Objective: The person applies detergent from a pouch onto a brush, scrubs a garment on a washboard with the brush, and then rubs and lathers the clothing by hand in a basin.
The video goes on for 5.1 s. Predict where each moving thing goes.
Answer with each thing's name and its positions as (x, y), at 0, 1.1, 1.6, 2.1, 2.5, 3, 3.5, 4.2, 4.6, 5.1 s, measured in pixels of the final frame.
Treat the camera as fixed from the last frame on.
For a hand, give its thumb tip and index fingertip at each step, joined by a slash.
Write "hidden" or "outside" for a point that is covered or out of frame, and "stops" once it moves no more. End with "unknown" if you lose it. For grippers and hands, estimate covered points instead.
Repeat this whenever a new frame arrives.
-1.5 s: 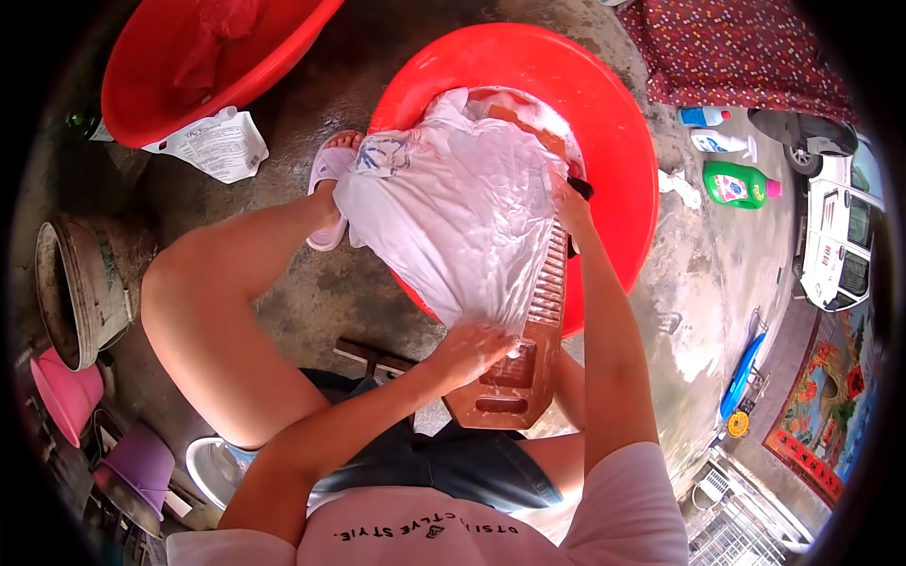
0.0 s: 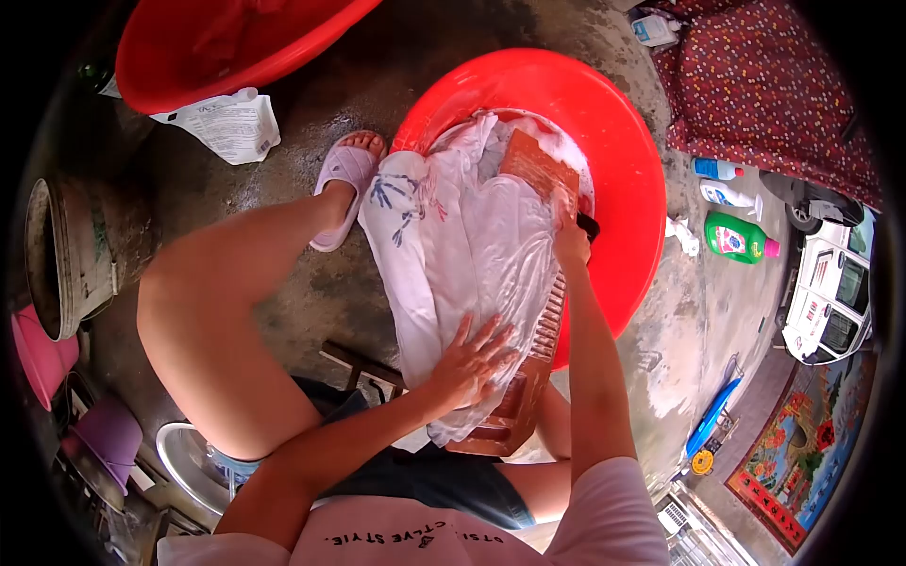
white garment with bamboo print: (456, 262) (481, 278) (478, 268) (467, 270) stops
scrub brush with pink handle: (562, 207) (610, 207) (532, 316) (536, 329) (569, 209) (558, 305) (547, 336) (538, 359) (581, 255) (555, 310)
left hand: (494, 387)/(517, 352) (523, 422)/(530, 406) (496, 387)/(516, 357) (492, 386)/(513, 356) (494, 380)/(514, 352) (495, 382)/(514, 356) (495, 383)/(515, 356) (498, 404)/(510, 384) (495, 392)/(498, 381) (495, 392)/(524, 365)
right hand: (557, 228)/(561, 206) (605, 234)/(619, 225) (542, 343)/(542, 308) (537, 356)/(542, 328) (564, 229)/(570, 213) (560, 334)/(563, 309) (545, 367)/(552, 341) (541, 385)/(548, 359) (579, 271)/(584, 254) (556, 334)/(562, 311)

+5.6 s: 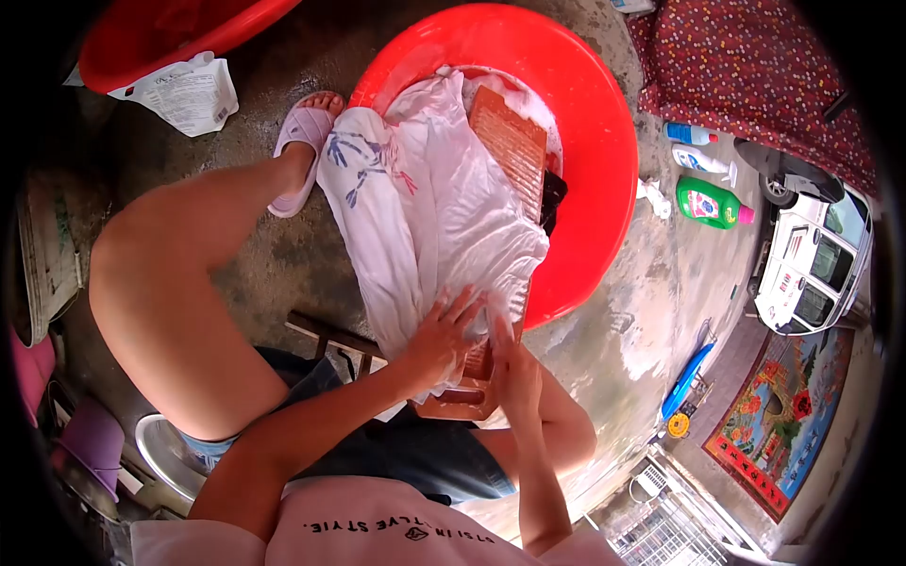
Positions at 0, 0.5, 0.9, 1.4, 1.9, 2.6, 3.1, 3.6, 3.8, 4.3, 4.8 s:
white garment with bamboo print: (428, 219) (427, 218) (443, 217) (450, 227) (454, 228) (452, 234) (451, 233) (449, 229) (452, 228) (478, 242) (462, 247)
scrub brush with pink handle: (498, 314) (501, 311) (554, 223) (552, 245) (563, 310) (531, 307) (531, 290) (554, 271) (523, 304) (576, 264) (487, 362)
left hand: (464, 354)/(489, 332) (468, 340)/(481, 326) (462, 337)/(475, 326) (462, 335)/(483, 325) (443, 356)/(449, 339) (447, 352)/(448, 343) (449, 352)/(450, 343) (443, 354)/(440, 345) (443, 354)/(440, 345) (473, 332)/(472, 327) (528, 269)/(525, 251)
right hand: (506, 336)/(508, 308) (513, 335)/(517, 308) (544, 241)/(551, 226) (549, 263)/(554, 245) (539, 351)/(549, 321) (525, 333)/(535, 302) (516, 332)/(525, 299) (542, 301)/(550, 271) (521, 333)/(528, 306) (568, 283)/(554, 277) (501, 367)/(500, 361)

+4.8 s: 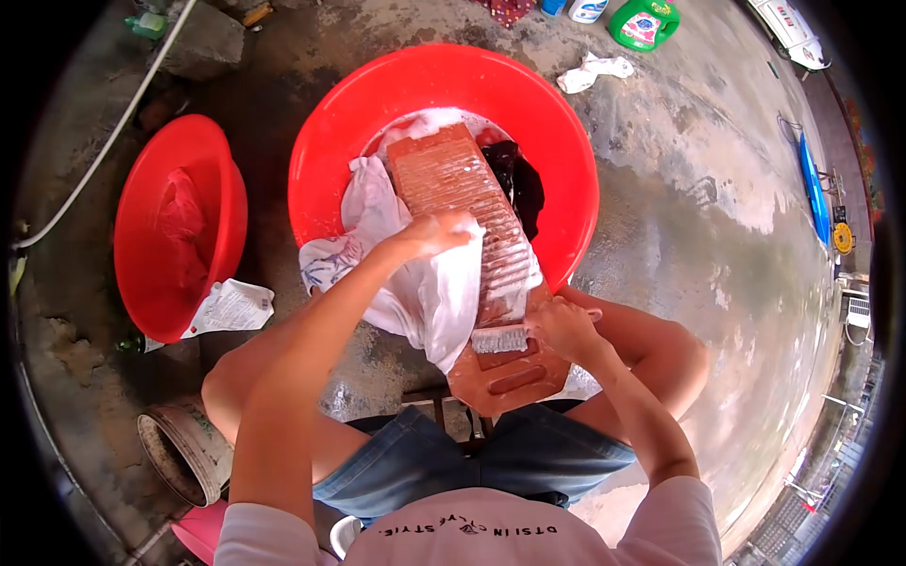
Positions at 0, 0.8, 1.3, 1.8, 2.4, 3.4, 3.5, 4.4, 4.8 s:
white garment with bamboo print: (408, 272) hidden (595, 439) (437, 327) (472, 351) (483, 325) (463, 363) (452, 369) (485, 311)
scrub brush with pink handle: (507, 338) (500, 341) (526, 327) stops
right hand: (536, 333)/(534, 328) (525, 330)/(518, 318) (677, 293)/(622, 149) (303, 225)/(359, 204) (415, 233)/(438, 224) (438, 184)/(454, 183) (406, 252)/(426, 243) (385, 319)/(416, 303) (449, 159)/(476, 172)

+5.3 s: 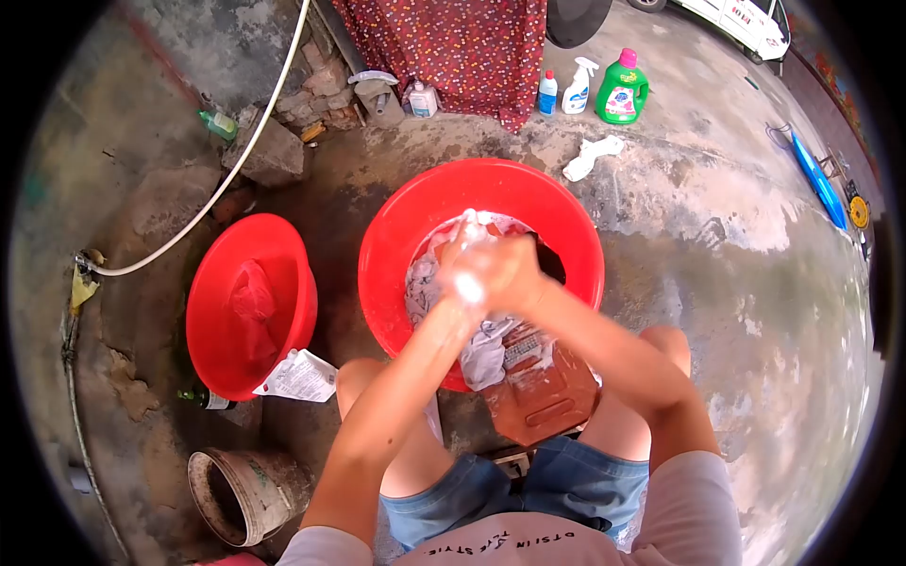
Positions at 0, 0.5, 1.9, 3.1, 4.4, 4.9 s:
white garment with bamboo print: (484, 337) (504, 281) (501, 283) (477, 327) (494, 275) (472, 268)
left hand: (467, 213)/(481, 227) (490, 221)/(495, 218) (465, 210)/(495, 209) (453, 217)/(479, 221) (477, 237)/(482, 228) (390, 222)/(404, 213)
right hand: (464, 238)/(467, 234) (498, 189)/(508, 204) (462, 211)/(483, 221) (452, 276)/(456, 262) (498, 222)/(500, 214) (535, 247)/(537, 233)

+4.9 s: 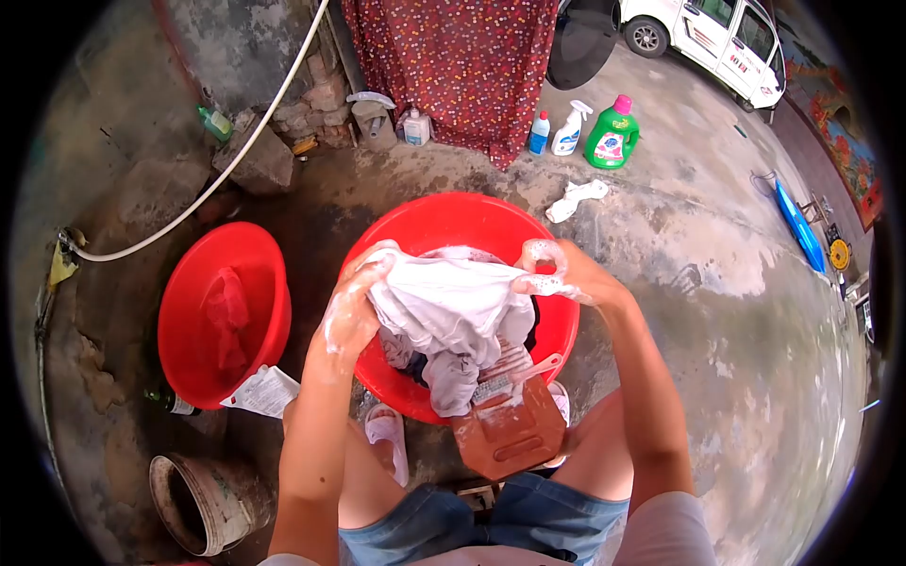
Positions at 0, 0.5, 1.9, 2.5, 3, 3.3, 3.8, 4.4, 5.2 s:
white garment with bamboo print: (456, 308) (465, 291) (483, 320) (476, 321) (452, 305) (451, 321) (471, 323) (462, 340) (472, 331)
left hand: (380, 256)/(394, 248) (397, 246)/(412, 239) (456, 258)/(470, 261) (465, 297)/(462, 280) (414, 243)/(427, 245) (435, 246)/(455, 244) (444, 258)/(460, 263) (450, 255)/(467, 259) (457, 304)/(450, 299)
right hand: (518, 292)/(520, 278) (550, 206)/(540, 218) (460, 250)/(472, 254) (495, 275)/(496, 269) (466, 263)/(483, 256) (431, 288)/(444, 292) (441, 260)/(447, 269) (439, 296)/(458, 293) (516, 300)/(518, 297)

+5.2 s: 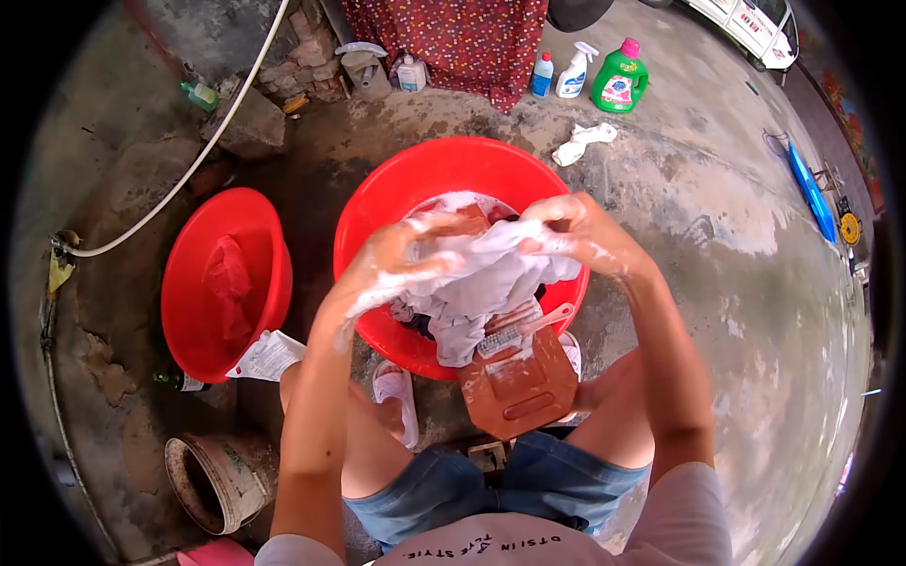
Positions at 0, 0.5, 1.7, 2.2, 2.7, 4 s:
white garment with bamboo print: (474, 283) (446, 276) (462, 291) (459, 268) (459, 301) (474, 268)
left hand: (455, 252)/(448, 247) (439, 245)/(443, 238) (453, 190)/(468, 204) (448, 201)/(458, 220) (457, 200)/(471, 214) (441, 195)/(469, 193)
right hand: (523, 246)/(526, 242) (506, 231)/(486, 232) (441, 206)/(457, 216) (414, 269)/(429, 266) (432, 263)/(437, 252) (436, 204)/(453, 215)

